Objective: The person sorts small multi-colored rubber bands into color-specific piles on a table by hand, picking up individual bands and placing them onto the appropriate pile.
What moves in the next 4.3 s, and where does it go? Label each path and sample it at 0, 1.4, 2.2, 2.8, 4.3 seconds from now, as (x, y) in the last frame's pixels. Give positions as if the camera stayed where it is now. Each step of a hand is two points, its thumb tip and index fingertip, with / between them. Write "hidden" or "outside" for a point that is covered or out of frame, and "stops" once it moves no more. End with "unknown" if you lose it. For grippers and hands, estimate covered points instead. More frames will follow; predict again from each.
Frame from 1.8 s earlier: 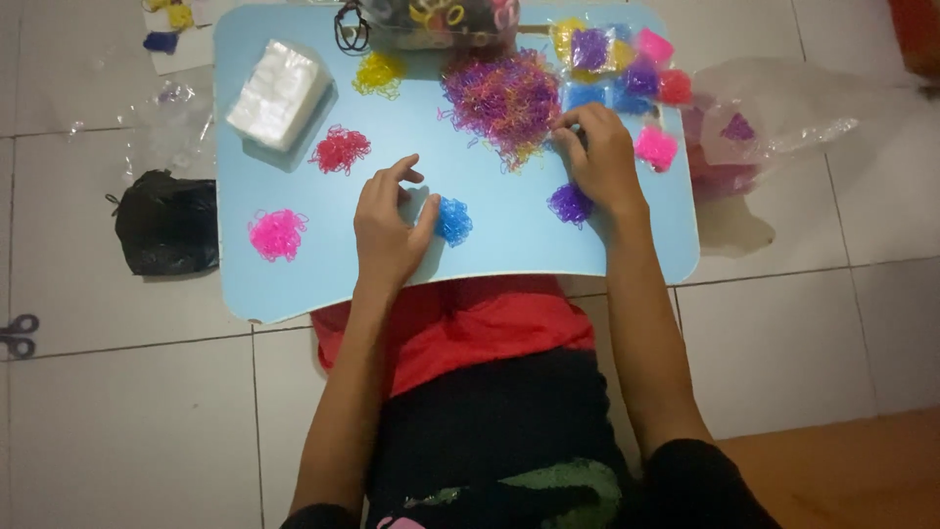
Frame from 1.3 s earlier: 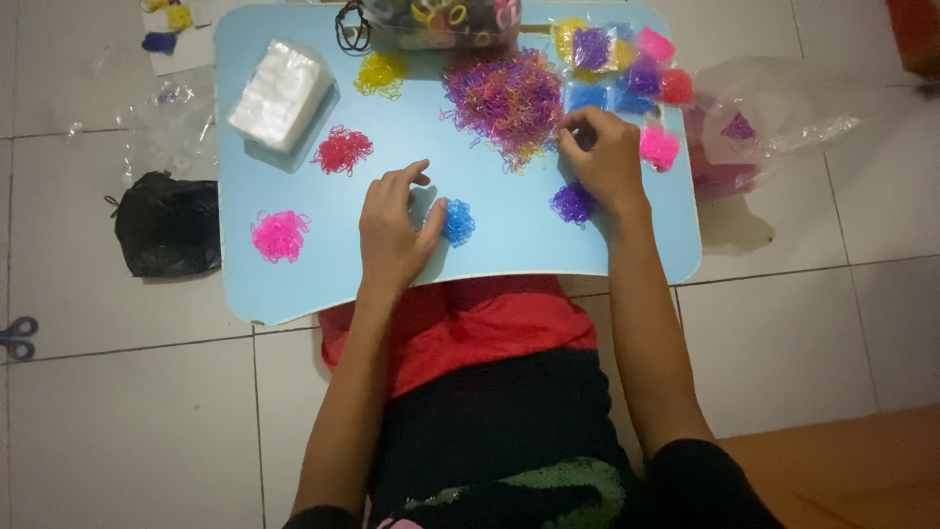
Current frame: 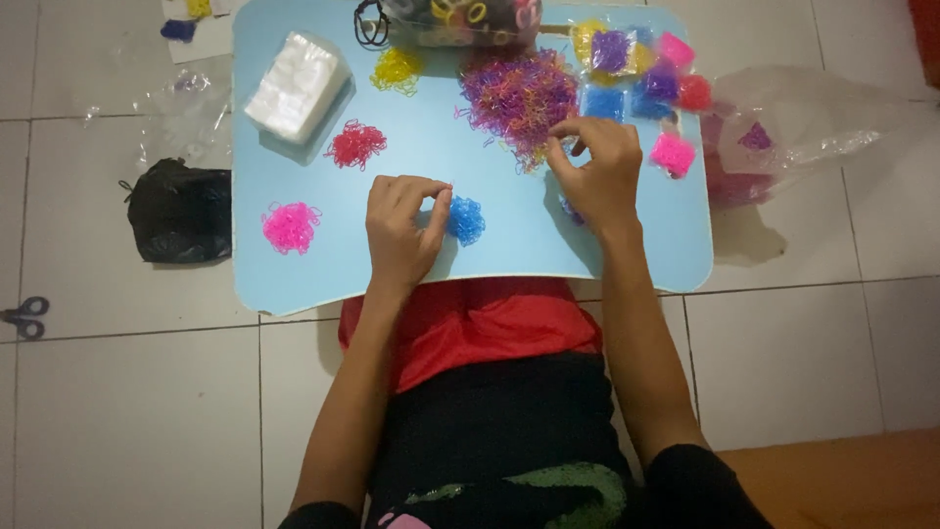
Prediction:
small rubber band: hidden hidden hidden (525, 157) (469, 199)
left hand: (449, 188)/(452, 188) (461, 195)/(457, 190) (485, 232)/(477, 193) (485, 232)/(476, 195) (465, 202)/(462, 203)
right hand: (556, 135)/(551, 134) (534, 141)/(534, 151) (580, 149)/(577, 140) (532, 160)/(534, 152) (475, 191)/(471, 191)

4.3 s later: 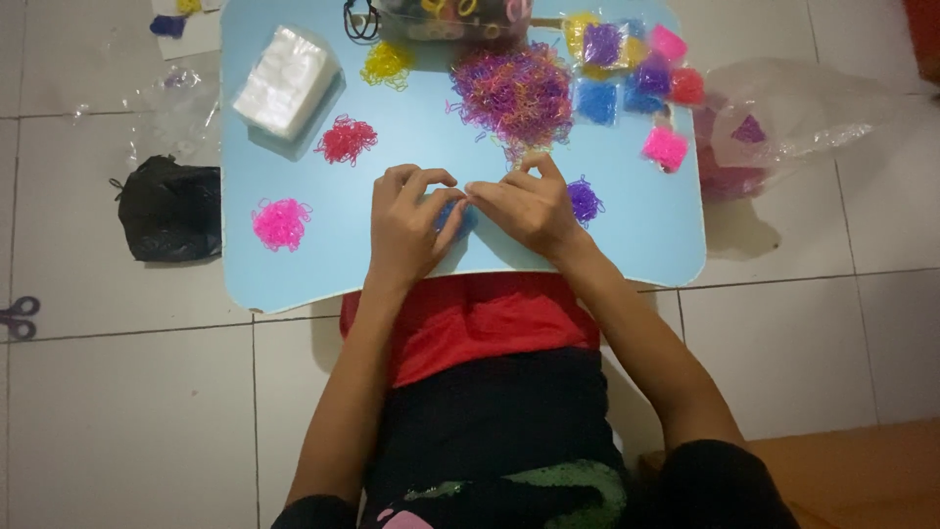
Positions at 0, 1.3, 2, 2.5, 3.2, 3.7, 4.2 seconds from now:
small yellow rubber band: hidden hidden hidden (516, 154) (493, 152) (486, 141) hidden
left hand: (462, 198)/(460, 200) (450, 119)/(451, 100) (466, 139)/(467, 127) (471, 140)/(471, 125) (489, 152)/(495, 150) (475, 143)/(479, 138) (392, 94)/(392, 65)
right hand: (473, 187)/(469, 187) (563, 143)/(564, 131) (526, 169)/(522, 154) (530, 150)/(527, 147) (495, 145)/(496, 145) (495, 146)/(496, 148) (516, 153)/(513, 141)

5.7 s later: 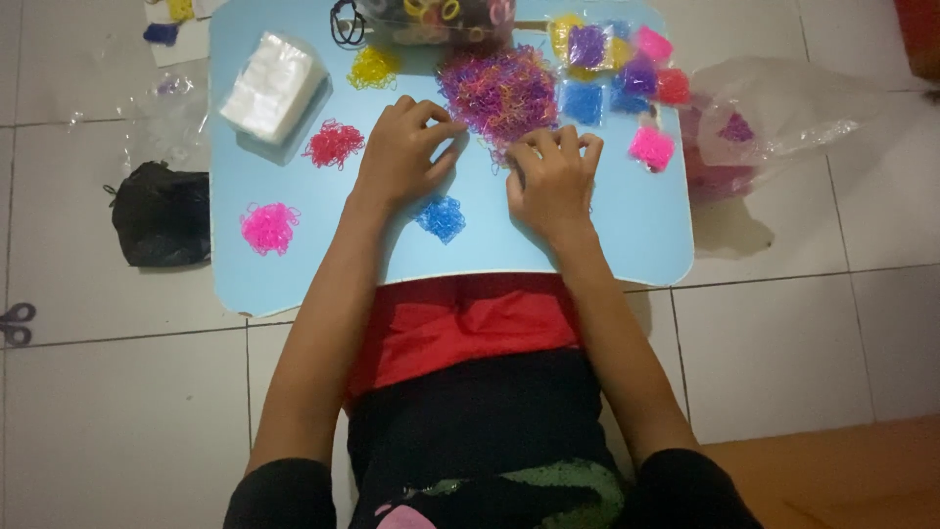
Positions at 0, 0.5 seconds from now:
right hand: (519, 167)/(512, 147) (582, 151)/(570, 134)

